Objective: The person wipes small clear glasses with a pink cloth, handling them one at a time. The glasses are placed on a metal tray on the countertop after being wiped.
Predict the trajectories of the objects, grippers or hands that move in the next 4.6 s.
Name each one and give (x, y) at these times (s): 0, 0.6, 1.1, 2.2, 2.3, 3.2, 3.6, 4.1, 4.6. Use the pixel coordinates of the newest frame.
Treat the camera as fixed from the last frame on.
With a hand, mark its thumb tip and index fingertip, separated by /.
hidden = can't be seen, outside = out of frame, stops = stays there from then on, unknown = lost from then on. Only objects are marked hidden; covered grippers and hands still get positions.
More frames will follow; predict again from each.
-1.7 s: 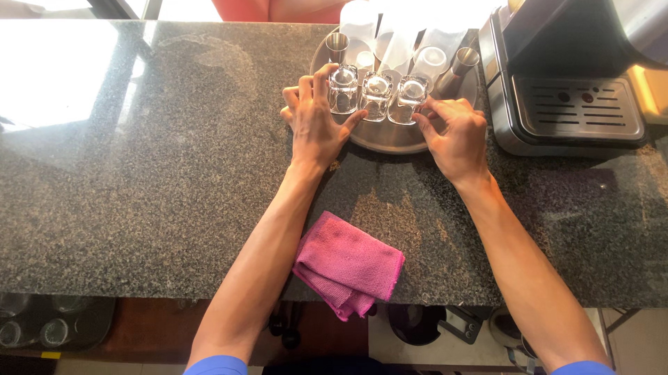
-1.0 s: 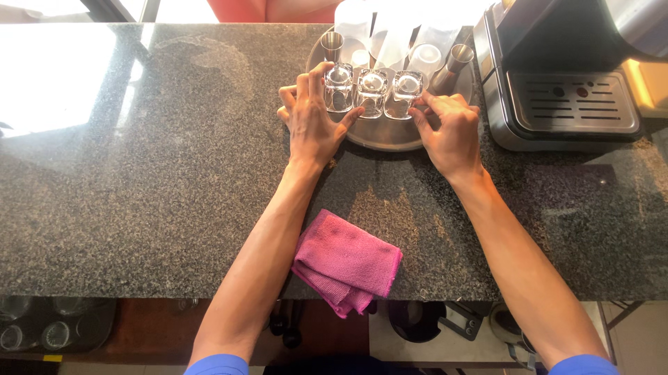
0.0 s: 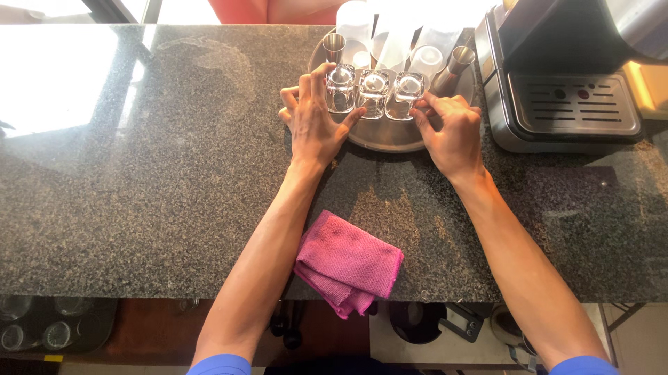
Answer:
small clear faceted glass: (188, 304) (188, 304) (188, 304) (188, 304) (188, 304) (188, 304) (188, 304) (188, 304) (190, 276)
left hand: (368, 115)/(330, 65) (368, 116)/(330, 64) (367, 116)/(329, 64) (345, 112)/(327, 64) (346, 112)/(321, 58) (224, 322)/(225, 322) (142, 355)/(156, 355) (194, 306)/(170, 284) (212, 286)/(200, 260)
right hand: (413, 112)/(421, 92) (412, 114)/(422, 92) (413, 113)/(421, 91) (406, 154)/(397, 137) (403, 158)/(394, 140) (267, 351)/(259, 343) (248, 359)/(241, 349) (240, 347)/(235, 338) (257, 355)/(251, 347)

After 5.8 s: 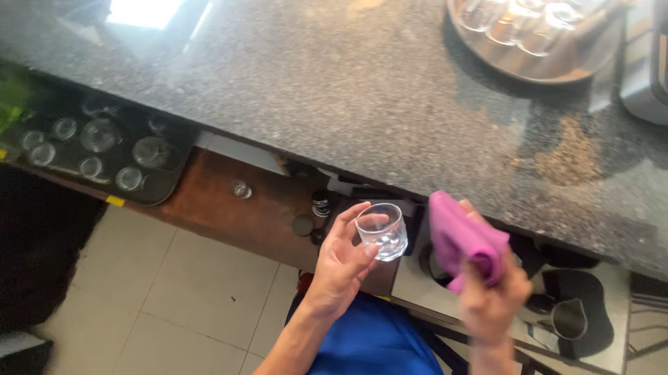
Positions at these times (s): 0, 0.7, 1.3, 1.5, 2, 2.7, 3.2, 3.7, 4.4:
pink cloth: (464, 240) (475, 262) (485, 256) (477, 255) (463, 247) (441, 245) (409, 244) (407, 255) (420, 262)
small clear faceted glass: (382, 231) (482, 253) (494, 252) (481, 237) (442, 236) (391, 226) (345, 199) (332, 216) (378, 251)
left hand: (377, 248)/(369, 204) (472, 282)/(451, 223) (471, 280)/(464, 221) (462, 268)/(438, 196) (432, 267)/(421, 210) (384, 263)/(378, 208) (345, 247)/(347, 210) (326, 238)/(330, 223) (375, 276)/(382, 263)
right hand: (459, 249)/(472, 212) (484, 279)/(470, 262) (503, 270)/(489, 247) (493, 271)/(480, 250) (480, 259)/(463, 232) (446, 258)/(436, 232) (399, 259)/(402, 236) (409, 270)/(405, 248) (418, 270)/(420, 242)

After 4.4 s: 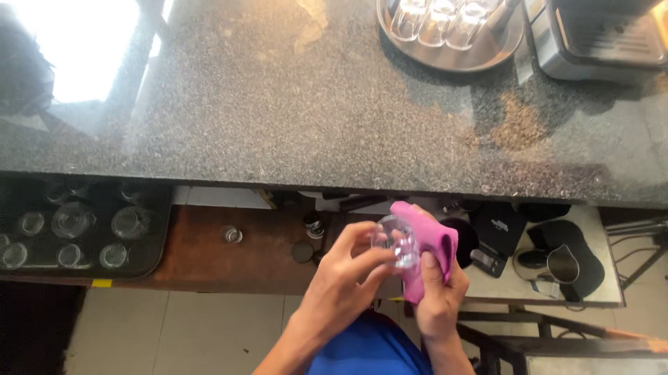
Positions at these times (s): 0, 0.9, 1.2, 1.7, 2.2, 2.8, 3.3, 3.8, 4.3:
pink cloth: (427, 248) (465, 258) (472, 266) (483, 254) (481, 245) (487, 238) (478, 237) (474, 243) (471, 251)
small clear faceted glass: (395, 243) (445, 263) (441, 255) (466, 247) (468, 240) (482, 248) (496, 261) (485, 254) (485, 258)
left hand: (395, 269)/(398, 254) (444, 291)/(419, 232) (448, 285)/(420, 228) (477, 276)/(449, 224) (474, 265)/(451, 218) (480, 274)/(471, 230) (492, 287)/(496, 243) (475, 276)/(485, 231) (483, 286)/(481, 252)
right hand: (429, 254)/(423, 229) (481, 270)/(462, 245) (477, 277)/(466, 249) (494, 263)/(472, 243) (501, 252)/(475, 233) (511, 237)/(473, 219) (508, 227)/(471, 216) (503, 231)/(468, 226) (500, 243)/(467, 231)

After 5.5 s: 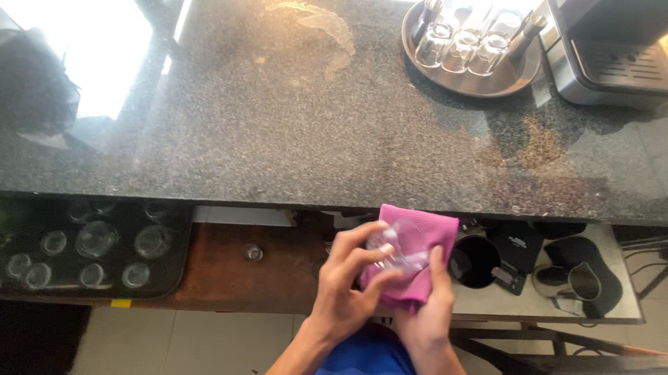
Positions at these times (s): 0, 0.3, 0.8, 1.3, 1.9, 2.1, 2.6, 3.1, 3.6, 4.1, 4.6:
pink cloth: (414, 253) (392, 251) (377, 250) (399, 246) (425, 258) (443, 261) (464, 264) (481, 259) (465, 252) (444, 250) (422, 244)
small clear faceted glass: (398, 247) (365, 229) (347, 237) (370, 256) (406, 231) (426, 240) (451, 235) (476, 247) (452, 227) (432, 235) (400, 227)
left hand: (400, 275)/(386, 249) (369, 258)/(350, 234) (346, 265)/(328, 239) (367, 282)/(353, 254) (401, 261)/(389, 226) (421, 270)/(406, 230) (453, 263)/(434, 217) (473, 269)/(451, 211) (452, 257)/(440, 204) (421, 251)/(420, 220) (400, 254)/(381, 219)
right hand: (443, 252)/(412, 235) (418, 257)/(395, 235) (400, 260)/(386, 235) (426, 254)/(401, 233) (454, 267)/(428, 240) (473, 271)/(442, 242) (497, 275)/(467, 249) (510, 270)/(471, 246) (493, 261)/(464, 239) (475, 257)/(445, 234) (450, 254)/(427, 231)

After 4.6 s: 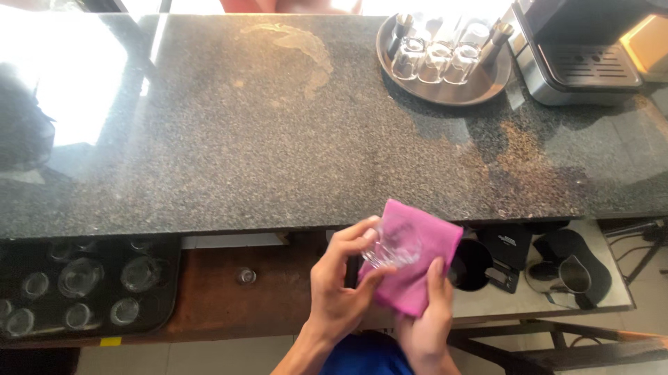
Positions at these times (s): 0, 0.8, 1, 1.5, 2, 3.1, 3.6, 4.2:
pink cloth: (414, 256) (380, 262) (371, 269) (372, 279) (405, 275) (480, 271) (483, 267) (470, 255)
small clear faceted glass: (391, 244) (347, 270) (338, 263) (343, 262) (378, 250) (462, 252) (467, 247) (453, 262)
left hand: (394, 270)/(372, 238) (353, 302)/(339, 243) (343, 293)/(323, 234) (341, 289)/(326, 239) (384, 279)/(360, 231) (478, 278)/(440, 233) (470, 273)/(444, 232) (444, 288)/(433, 240)
right hand: (443, 263)/(418, 242) (402, 271)/(372, 248) (400, 276)/(374, 251) (402, 285)/(374, 259) (433, 284)/(409, 257) (513, 274)/(476, 251) (511, 271)/(475, 249) (493, 263)/(458, 238)

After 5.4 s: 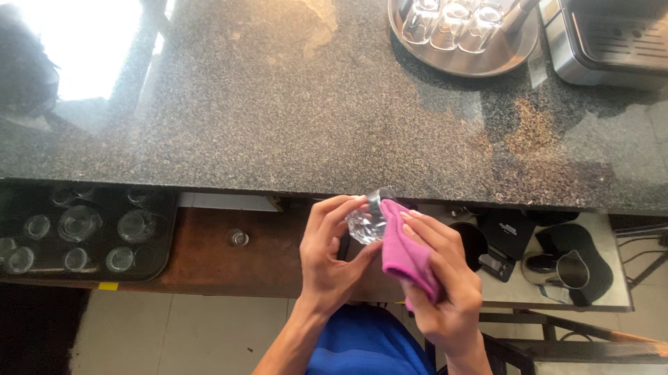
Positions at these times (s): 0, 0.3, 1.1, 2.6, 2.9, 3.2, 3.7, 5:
pink cloth: (407, 252) (396, 265) (399, 279) (357, 287) (360, 280) (324, 299) (285, 287) (340, 297)
small clear faceted glass: (372, 217) (379, 232) (394, 240) (371, 246) (369, 239) (340, 257) (310, 247) (356, 257)
left hand: (385, 243)/(364, 198) (381, 263)/(373, 215) (389, 258)/(390, 223) (346, 225)/(376, 228) (354, 259)/(367, 217) (311, 234)/(346, 239) (282, 237)/(317, 227) (330, 246)/(358, 237)
right hand: (403, 269)/(408, 228) (409, 271)/(410, 241) (415, 285)/(426, 263) (375, 292)/(397, 287) (383, 290)/(411, 278) (341, 314)/(368, 310) (308, 298)/(326, 297) (362, 308)/(386, 316)

